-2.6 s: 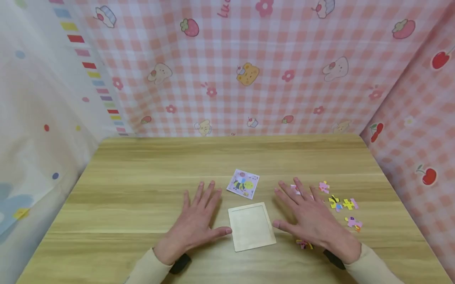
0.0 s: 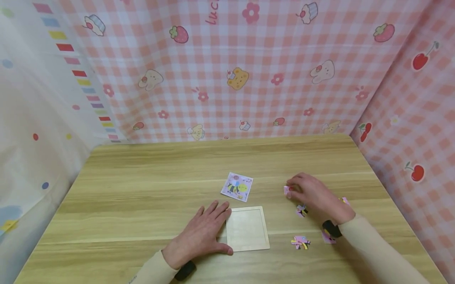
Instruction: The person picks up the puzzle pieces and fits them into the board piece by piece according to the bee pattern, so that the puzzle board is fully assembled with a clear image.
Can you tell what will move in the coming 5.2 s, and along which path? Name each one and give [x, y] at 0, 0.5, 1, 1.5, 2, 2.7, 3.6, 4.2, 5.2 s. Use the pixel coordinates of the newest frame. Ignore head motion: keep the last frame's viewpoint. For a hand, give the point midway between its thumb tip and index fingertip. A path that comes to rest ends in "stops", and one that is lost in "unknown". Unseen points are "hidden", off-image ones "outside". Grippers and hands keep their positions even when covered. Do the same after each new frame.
pink corner puzzle piece with red spot: [289, 191] [288, 191] [288, 191] [286, 195] [280, 197] [267, 200] [247, 205] [237, 211] [233, 215]
right hand: [283, 186] [283, 188] [284, 187] [284, 188] [278, 191] [266, 194] [247, 197] [236, 202] [233, 207]

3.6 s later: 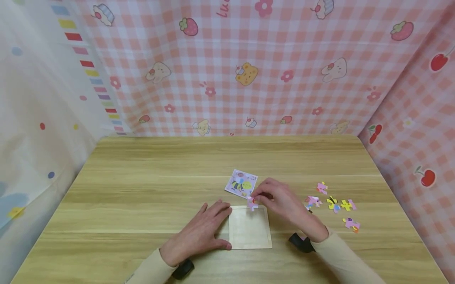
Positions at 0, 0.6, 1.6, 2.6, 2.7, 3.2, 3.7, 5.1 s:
pink corner puzzle piece with red spot: [252, 204] [241, 208] [237, 213] stops
right hand: [252, 196] [241, 200] [237, 204] [242, 216] [242, 218] [242, 225] [240, 225] [272, 196]

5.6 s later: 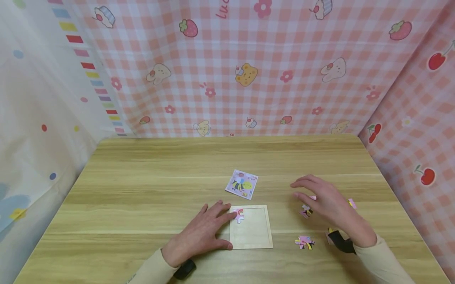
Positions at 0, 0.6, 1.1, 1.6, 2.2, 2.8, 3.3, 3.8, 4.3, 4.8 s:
pink edge puzzle piece with blue patch: [314, 201] [314, 201] [314, 201] [314, 200] [314, 200] [314, 198] [307, 197] [296, 196] [282, 197] [272, 198]
right hand: [288, 189] [302, 187] [311, 192] [309, 196] [311, 197] [313, 192] [306, 192] [296, 191] [282, 192] [272, 192]

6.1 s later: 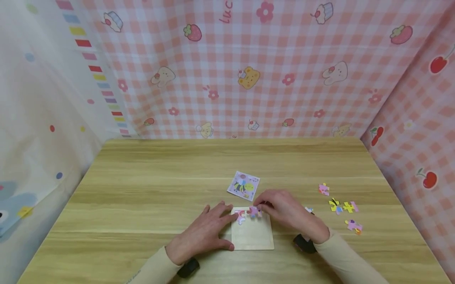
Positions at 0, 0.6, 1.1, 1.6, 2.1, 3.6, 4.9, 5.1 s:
right hand: [254, 204] [250, 206] [249, 207] [248, 208] [247, 208] [254, 215] [257, 210] [263, 206]

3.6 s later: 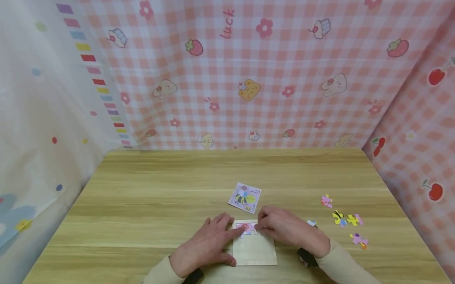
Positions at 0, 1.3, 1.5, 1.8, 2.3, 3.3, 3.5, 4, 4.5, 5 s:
right hand: [256, 226] [259, 222] [265, 218] [275, 212] [295, 200] [318, 193] [318, 195] [317, 198] [318, 198] [326, 198]

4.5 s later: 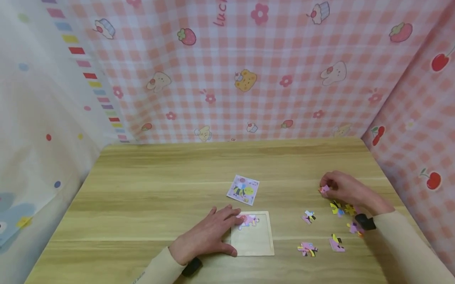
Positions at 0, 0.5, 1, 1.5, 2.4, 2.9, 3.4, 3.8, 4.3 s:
pink corner puzzle piece with yellow tab: [325, 190] [328, 193] [325, 196] [316, 200] [305, 206] [296, 211] [286, 214] [279, 214] [270, 215]
right hand: [316, 189] [324, 189] [317, 189] [310, 195] [302, 201] [293, 206] [283, 208] [276, 208] [267, 208]

